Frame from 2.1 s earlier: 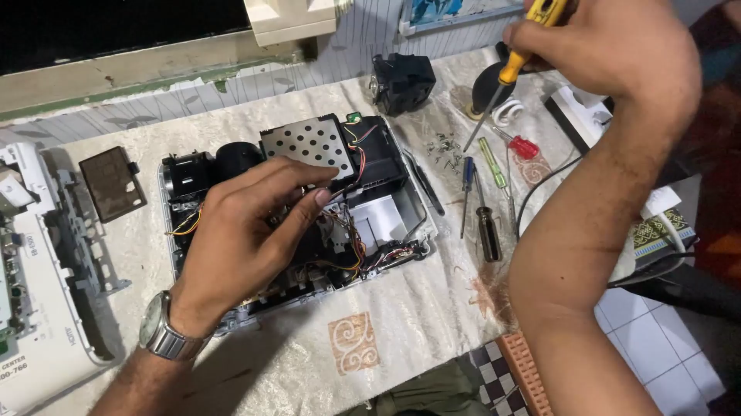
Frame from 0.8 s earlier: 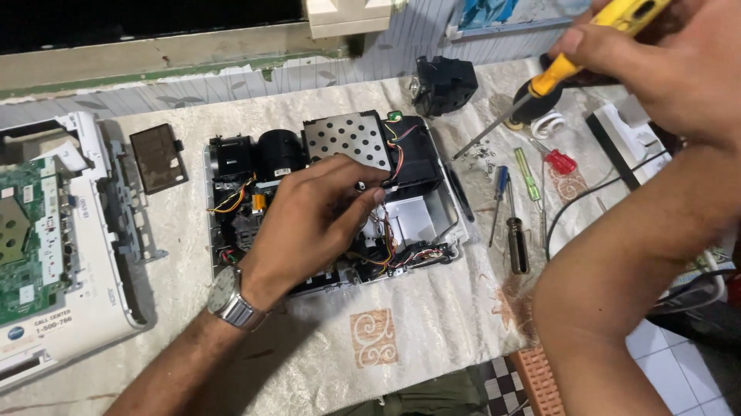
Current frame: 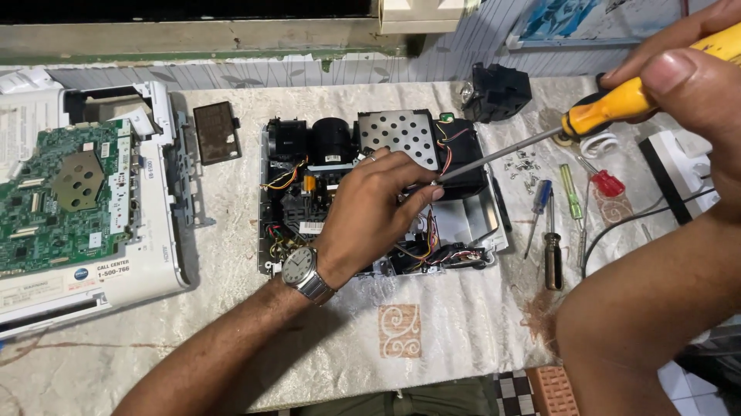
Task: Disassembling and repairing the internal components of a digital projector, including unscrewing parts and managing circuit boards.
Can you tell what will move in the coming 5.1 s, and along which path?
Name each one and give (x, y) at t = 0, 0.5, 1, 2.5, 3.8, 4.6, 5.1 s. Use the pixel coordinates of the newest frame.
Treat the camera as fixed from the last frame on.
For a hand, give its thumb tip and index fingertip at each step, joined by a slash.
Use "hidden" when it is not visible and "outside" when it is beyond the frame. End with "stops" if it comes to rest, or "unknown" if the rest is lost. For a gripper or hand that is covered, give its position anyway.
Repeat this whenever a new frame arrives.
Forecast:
yellow-handled screwdriver: (602, 111) (587, 102) (546, 74) (433, 75) (415, 81) (412, 75) (400, 69)
left hand: (443, 194)/(437, 185) (428, 181)/(422, 169) (397, 161)/(391, 149) (282, 137)/(271, 120) (401, 157)/(388, 137) (396, 150)/(385, 134) (396, 149)/(380, 132)
right hand: (654, 52)/(625, 71) (640, 70)/(597, 67) (569, 17)/(563, 47) (406, 73)/(446, 29) (389, 89)/(414, 40) (390, 86)/(406, 26) (392, 88)/outside

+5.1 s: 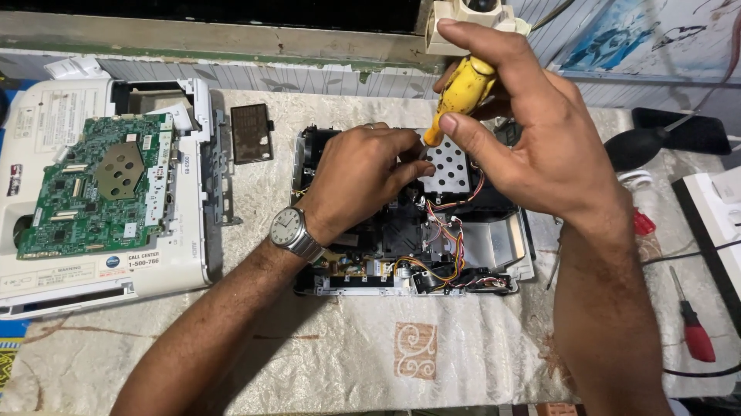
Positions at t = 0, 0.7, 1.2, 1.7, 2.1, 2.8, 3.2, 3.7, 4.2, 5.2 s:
yellow-handled screwdriver: (456, 99) (456, 100) (451, 99) (456, 104) (447, 102) (462, 101) (464, 97) (460, 99) (466, 111) (453, 106)
left hand: (431, 171)/(417, 152) (430, 169)/(416, 154) (426, 170)/(418, 158) (415, 172)/(422, 156) (394, 170)/(411, 164) (422, 169)/(421, 160) (416, 173)/(424, 155) (414, 176)/(418, 164) (406, 175)/(421, 175) (390, 176)/(410, 173)
right hand: (444, 117)/(448, 29) (439, 113)/(452, 27) (414, 122)/(452, 54) (405, 128)/(470, 75) (410, 126)/(467, 69) (422, 120)/(489, 61) (423, 114)/(491, 61) (419, 120)/(487, 69) (408, 128)/(477, 88) (407, 121)/(472, 67)

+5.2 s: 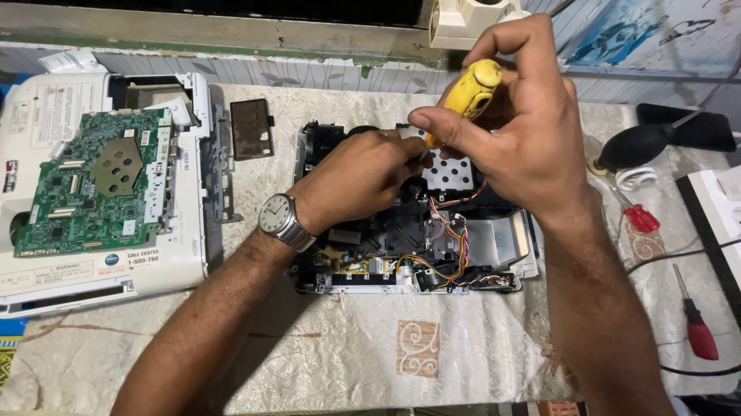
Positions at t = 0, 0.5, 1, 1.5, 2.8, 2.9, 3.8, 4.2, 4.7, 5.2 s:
yellow-handled screwdriver: (461, 102) (464, 99) (465, 96) (485, 99) (551, 93) (540, 88) (549, 77) (541, 82) (573, 86) (572, 91)
left hand: (393, 173)/(414, 170) (410, 170)/(415, 171) (405, 176)/(417, 170) (422, 170)/(437, 155) (425, 184)/(414, 169) (427, 182)/(415, 171) (352, 105)/(301, 108) (351, 107)/(323, 125) (369, 131)/(336, 132) (363, 134)/(342, 134)
right hand: (413, 117)/(482, 61) (444, 100)/(461, 48) (414, 105)/(482, 69) (439, 89)/(490, 63) (562, 37)/(593, 56) (538, 49)/outside (550, 29)/outside (544, 36)/outside (581, 27)/(593, 61) (581, 33)/(598, 55)

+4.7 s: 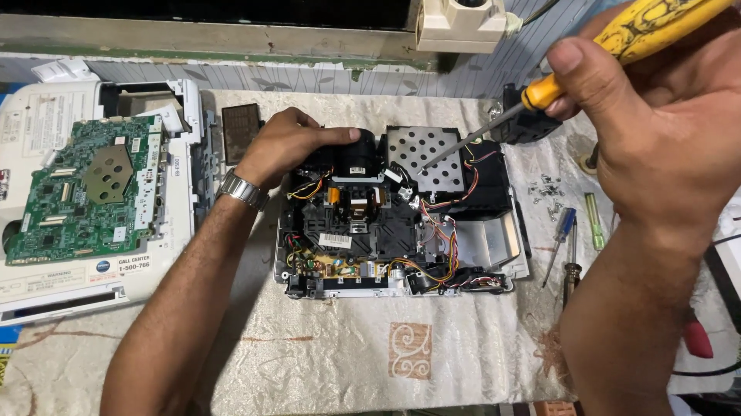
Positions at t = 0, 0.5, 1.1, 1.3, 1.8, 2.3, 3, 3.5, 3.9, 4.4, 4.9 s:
yellow-handled screwdriver: (551, 88) (551, 93) (586, 143) (594, 162) (597, 178) (572, 182) (538, 196) (506, 224) (501, 222) (500, 221) (497, 218)
open projector chassis: (402, 214) (401, 212) (409, 205) stops
left hand: (358, 135)/(326, 136) (351, 138)/(333, 138) (353, 121)/(339, 101) (356, 119)/(341, 98) stops
right hand: (556, 30)/(570, 63) (557, 35)/(575, 57) (608, 112)/(617, 96) (617, 126)/(618, 117) (636, 147)/(626, 144) (580, 168)/(584, 177) (499, 202)/(609, 178) (463, 228)/(562, 261) (461, 234)/(556, 260) (456, 234)/(545, 248) (455, 227)/(546, 248)

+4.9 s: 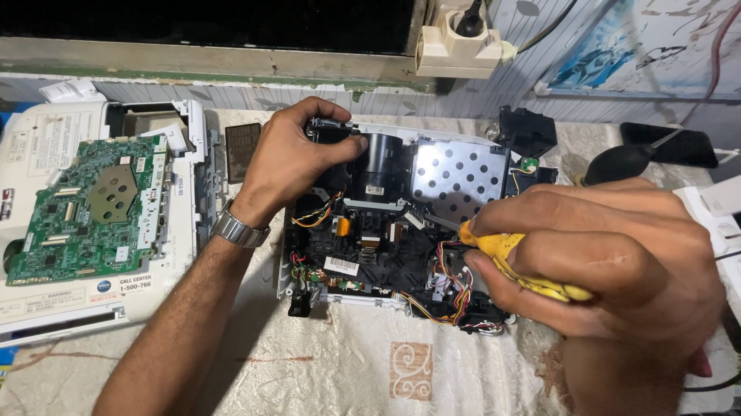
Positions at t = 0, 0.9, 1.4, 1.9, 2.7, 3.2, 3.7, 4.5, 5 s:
yellow-handled screwdriver: (498, 245) (483, 234) (473, 230) (453, 155) (432, 137) (422, 144) (413, 140) (423, 137) (438, 141)
left hand: (360, 143)/(347, 121) (360, 144)/(347, 122) (359, 144)/(345, 126) (356, 148)/(342, 142) (355, 152)/(339, 152) (371, 138)/(369, 120) (417, 194)/(407, 180) (416, 188)/(414, 185) (411, 190)/(418, 194)
right hand: (458, 253)/(546, 275) (449, 252)/(516, 234) (437, 254)/(479, 222) (413, 188)/(430, 110) (397, 159)/(415, 91) (411, 136)/(404, 98) (429, 131)/(404, 72) (422, 135)/(415, 87) (417, 155)/(425, 99)

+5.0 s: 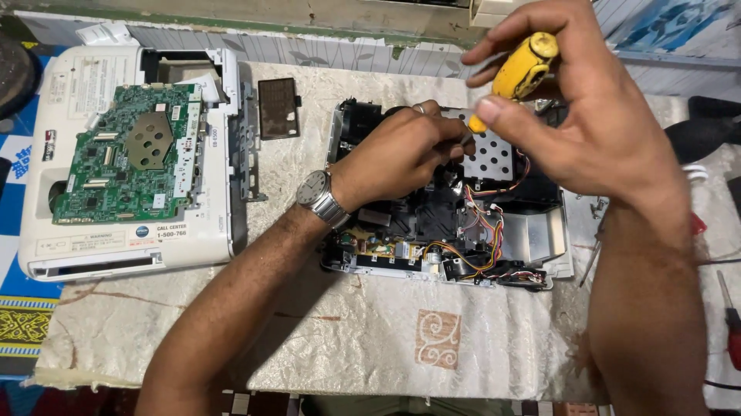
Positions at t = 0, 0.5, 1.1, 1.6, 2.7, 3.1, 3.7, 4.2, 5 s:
yellow-handled screwdriver: (505, 88) (502, 95) (556, 85) (581, 74) hidden hidden (599, 229) (613, 232) (613, 232)
left hand: (455, 151)/(462, 156) (472, 152)/(462, 148) (448, 149)/(468, 145) (452, 152)/(470, 143) (452, 152)/(460, 146) (465, 144)/(472, 125) (421, 174)/(425, 158) (451, 139)/(446, 138) (339, 148)/(347, 129)
right hand: (478, 103)/(496, 36) (443, 72)/(530, 51) (449, 81)/(529, 61) (451, 79)/(523, 55) (462, 66)/(531, 54) (697, 13)/outside (563, 173)/(591, 166) (585, 157)/(608, 163) (571, 168)/(577, 157)

